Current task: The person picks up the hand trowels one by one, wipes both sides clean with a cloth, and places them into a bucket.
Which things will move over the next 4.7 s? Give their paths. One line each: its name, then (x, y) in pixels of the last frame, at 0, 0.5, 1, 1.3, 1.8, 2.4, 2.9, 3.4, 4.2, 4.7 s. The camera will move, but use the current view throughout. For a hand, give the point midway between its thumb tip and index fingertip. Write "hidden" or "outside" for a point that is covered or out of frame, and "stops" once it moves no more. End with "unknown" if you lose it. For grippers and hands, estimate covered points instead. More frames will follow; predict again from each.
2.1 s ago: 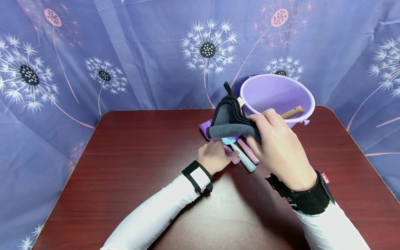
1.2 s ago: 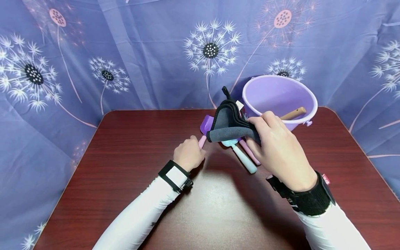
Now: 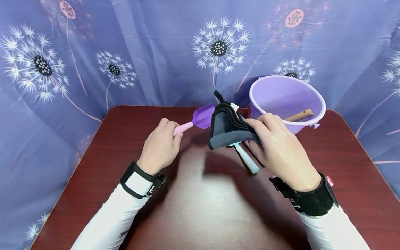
purple trowel with pink handle: (189, 126) (193, 133) (197, 139) (197, 140) (198, 137) (194, 132) (198, 134) (201, 137) (202, 137) (198, 132)
folded dark gray cloth: (231, 128) (221, 134) (217, 140) (218, 140) (224, 133) (233, 126) (225, 133) (221, 140) (224, 138) (234, 129)
left hand: (181, 132) (182, 139) (188, 144) (189, 145) (187, 144) (182, 140) (186, 141) (190, 144) (190, 143) (186, 139)
right hand: (250, 129) (242, 131) (234, 135) (234, 134) (242, 131) (252, 128) (242, 136) (236, 140) (241, 133) (252, 129)

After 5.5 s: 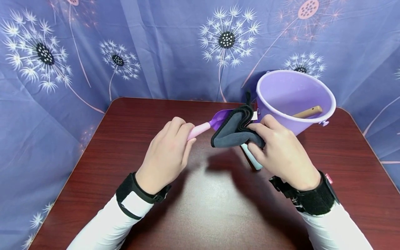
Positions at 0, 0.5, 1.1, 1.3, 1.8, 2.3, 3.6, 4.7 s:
folded dark gray cloth: (236, 129) (229, 135) (221, 140) (222, 141) (234, 133) (239, 132) (230, 143) (240, 138)
right hand: (251, 135) (244, 141) (237, 146) (238, 146) (250, 137) (254, 137) (244, 144) (256, 136)

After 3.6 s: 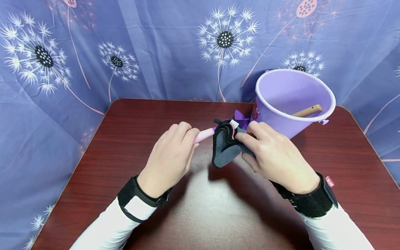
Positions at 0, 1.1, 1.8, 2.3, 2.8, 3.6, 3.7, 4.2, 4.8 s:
purple trowel with pink handle: (211, 132) (207, 129) (204, 127) (207, 130) (211, 134) (211, 132) (211, 133) (210, 130) (205, 127)
folded dark gray cloth: (229, 142) (239, 138) (243, 135) (240, 138) (234, 143) (229, 143) (230, 143) (234, 139) (242, 132)
left hand: (200, 136) (195, 134) (191, 133) (195, 136) (199, 138) (199, 138) (199, 138) (198, 136) (192, 133)
right hand: (243, 143) (255, 136) (259, 135) (255, 138) (248, 142) (242, 142) (244, 141) (250, 135) (258, 130)

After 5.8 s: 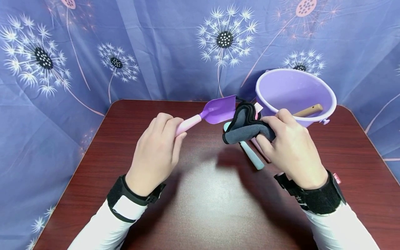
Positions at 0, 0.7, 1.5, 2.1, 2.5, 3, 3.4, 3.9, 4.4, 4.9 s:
purple trowel with pink handle: (198, 118) (189, 113) (206, 132) (209, 135) (209, 132) (208, 131) (209, 131) (208, 129) (208, 132) (209, 133)
folded dark gray cloth: (246, 125) (230, 137) (229, 133) (246, 120) (252, 117) (244, 122) (235, 129) (229, 135) (238, 132) (247, 122)
left hand: (185, 127) (180, 123) (189, 144) (197, 144) (196, 142) (196, 142) (196, 142) (195, 143) (197, 143) (198, 145)
right hand: (264, 127) (250, 133) (250, 126) (267, 118) (272, 117) (262, 124) (252, 130) (246, 134) (253, 126) (266, 118)

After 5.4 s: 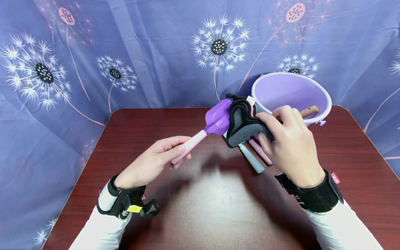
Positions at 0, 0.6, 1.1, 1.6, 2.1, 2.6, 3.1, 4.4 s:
folded dark gray cloth: (244, 123) (234, 132) (227, 140) (226, 141) (236, 133) (242, 125) (242, 126) (227, 139)
left hand: (192, 149) (192, 147) (194, 146) (199, 148) (198, 148) (196, 146) (195, 145) (189, 141)
right hand: (265, 121) (250, 130) (243, 137) (243, 138) (251, 130) (261, 122) (258, 125) (242, 138)

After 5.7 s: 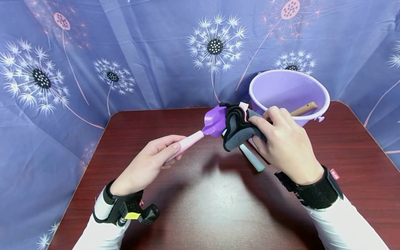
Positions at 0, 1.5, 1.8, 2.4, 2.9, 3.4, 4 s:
purple trowel with pink handle: (200, 135) (204, 139) (204, 140) (203, 143) (201, 144) (200, 143) (201, 141)
folded dark gray cloth: (241, 127) (224, 145) (224, 145) (235, 134) (238, 130) (238, 130) (229, 140)
left hand: (188, 145) (194, 148) (195, 148) (194, 151) (190, 151) stops
right hand: (256, 126) (240, 142) (241, 142) (248, 131) (253, 128) (252, 128) (245, 138)

